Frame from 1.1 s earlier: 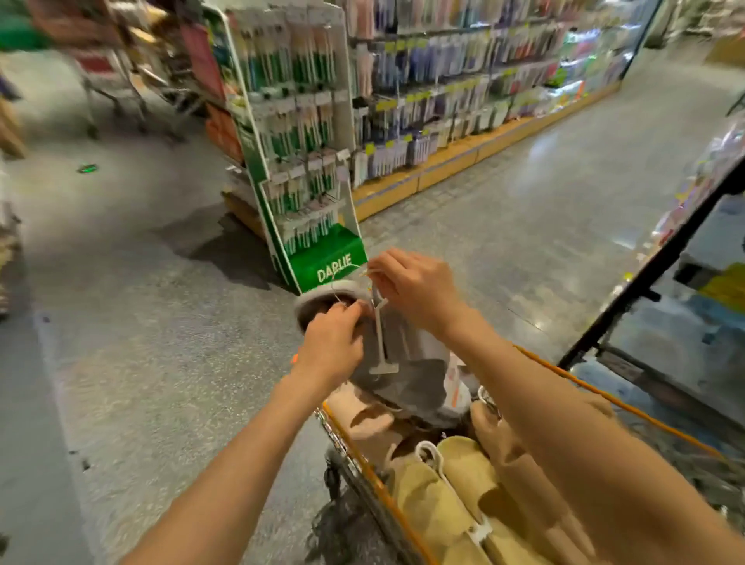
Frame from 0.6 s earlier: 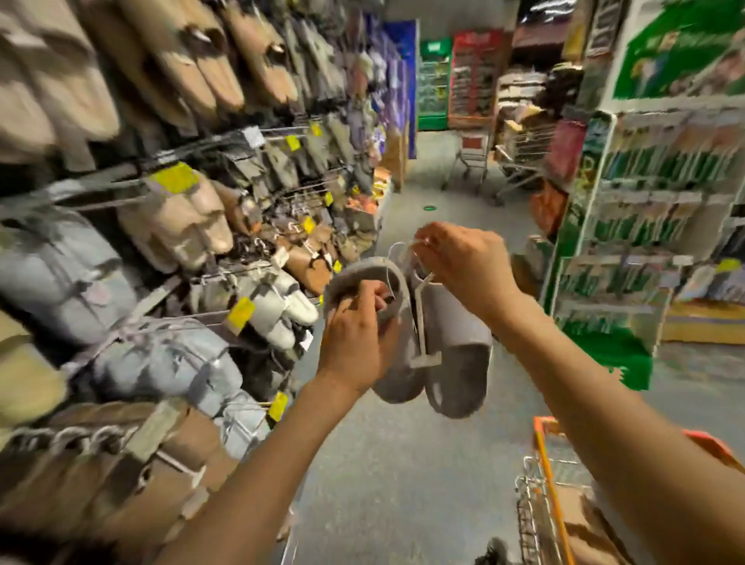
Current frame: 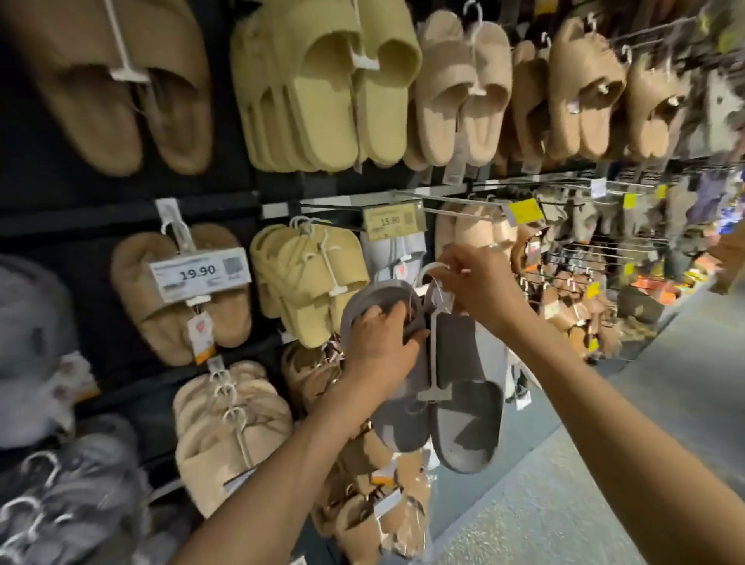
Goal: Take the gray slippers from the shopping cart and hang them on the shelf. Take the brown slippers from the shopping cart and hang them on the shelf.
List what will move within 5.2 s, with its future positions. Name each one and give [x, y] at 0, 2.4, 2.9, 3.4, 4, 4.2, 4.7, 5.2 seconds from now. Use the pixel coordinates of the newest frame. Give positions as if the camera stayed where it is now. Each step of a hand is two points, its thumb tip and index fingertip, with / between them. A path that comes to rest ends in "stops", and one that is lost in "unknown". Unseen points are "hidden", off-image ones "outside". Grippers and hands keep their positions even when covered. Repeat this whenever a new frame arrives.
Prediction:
gray slippers: [428, 379] outside outside hidden hidden hidden hidden hidden
right hand: [430, 266]/[439, 270] outside [7, 303]/[16, 309] [436, 395]/[442, 390] outside unknown

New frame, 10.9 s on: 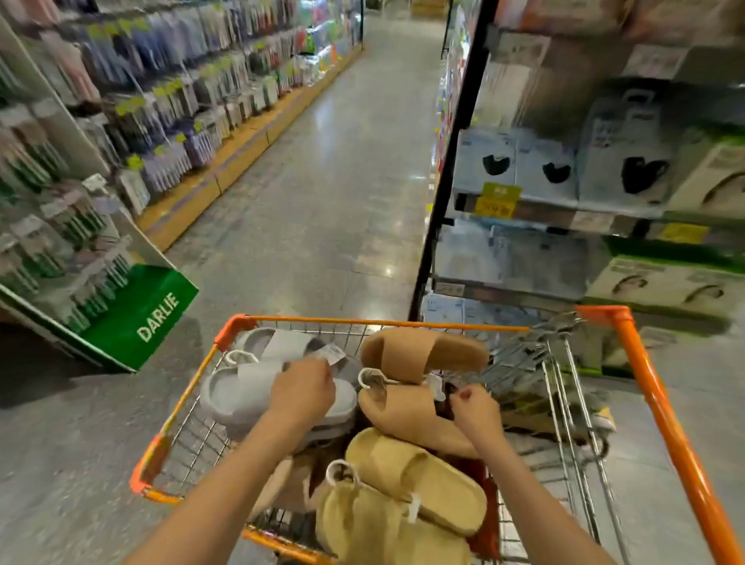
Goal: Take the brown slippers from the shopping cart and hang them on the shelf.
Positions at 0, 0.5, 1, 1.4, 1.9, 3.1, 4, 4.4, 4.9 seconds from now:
brown slippers: [419, 390] [422, 382] [421, 381] [422, 378] [373, 348] hidden hidden hidden hidden
left hand: [325, 368]/[324, 372] [355, 359]/[358, 365] [375, 366]/[373, 365] [377, 364]/[380, 370] [343, 303]/[357, 295] unknown
right hand: [452, 393]/[455, 404] [406, 378]/[431, 374] [397, 372]/[420, 367] [401, 372]/[422, 366] [398, 354]/[384, 338] unknown

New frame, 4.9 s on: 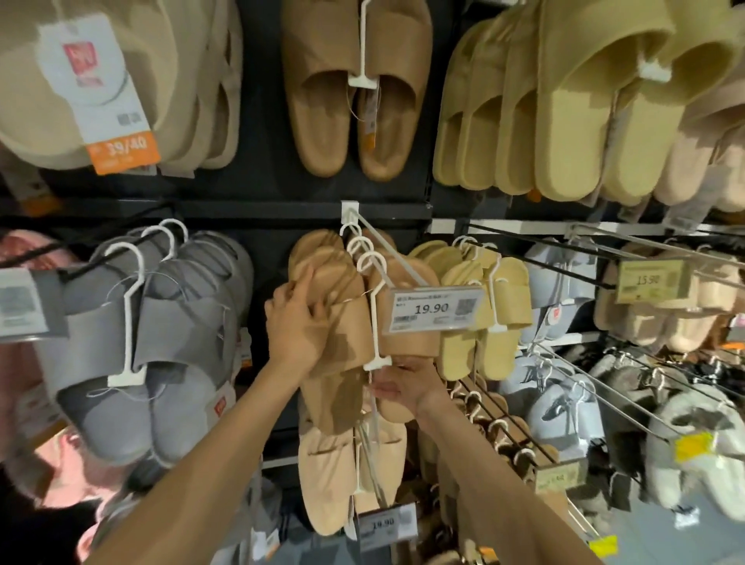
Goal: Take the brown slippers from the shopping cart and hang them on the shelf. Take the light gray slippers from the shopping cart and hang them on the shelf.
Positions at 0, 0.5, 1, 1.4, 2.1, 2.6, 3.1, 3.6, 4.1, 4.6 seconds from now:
brown slippers: [367, 332] [349, 329] stops
left hand: [315, 302]/[311, 267] [579, 441]/[582, 432] unknown
right hand: [381, 372]/[381, 366] [671, 520]/[668, 481] unknown

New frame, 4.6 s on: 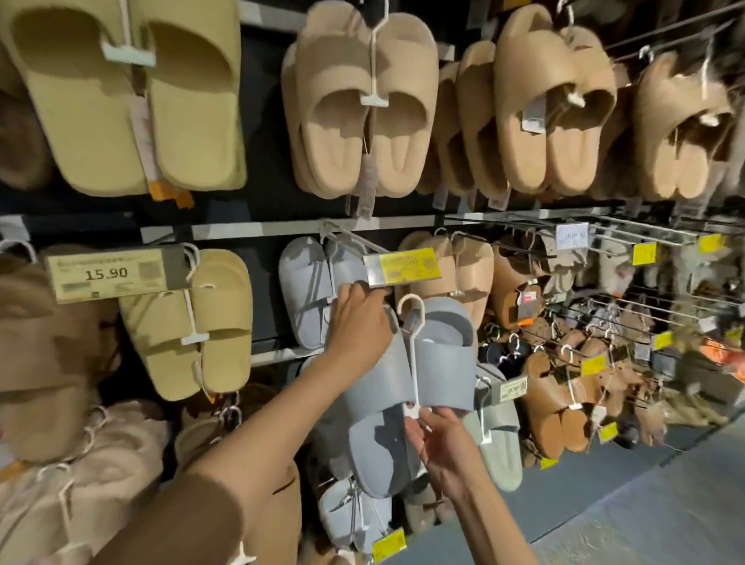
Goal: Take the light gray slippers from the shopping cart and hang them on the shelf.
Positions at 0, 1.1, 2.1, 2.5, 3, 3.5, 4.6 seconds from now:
light gray slippers: [407, 384] [340, 291] [337, 284] stops
left hand: [377, 308]/[384, 290] [303, 258]/[307, 246] [446, 365]/[446, 353] outside unknown
right hand: [413, 414]/[409, 400] [363, 314]/[363, 306] [534, 427]/[549, 415] unknown

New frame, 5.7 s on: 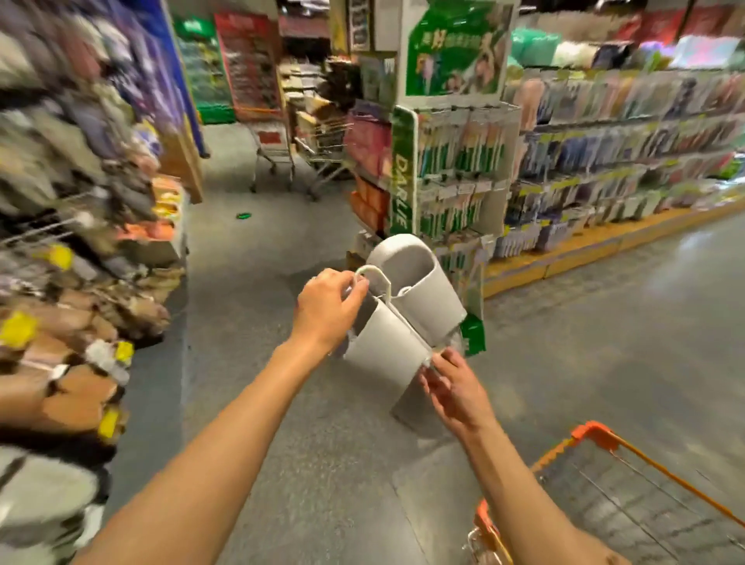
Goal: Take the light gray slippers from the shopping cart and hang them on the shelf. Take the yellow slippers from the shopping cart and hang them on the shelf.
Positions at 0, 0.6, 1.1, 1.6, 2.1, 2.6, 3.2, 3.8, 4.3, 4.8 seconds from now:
light gray slippers: [402, 326] outside outside hidden hidden hidden hidden hidden hidden hidden
left hand: [367, 274]/[359, 289] outside unknown
right hand: [425, 358]/[436, 357] outside outside outside outside outside [180, 429]/[192, 401] outside outside outside

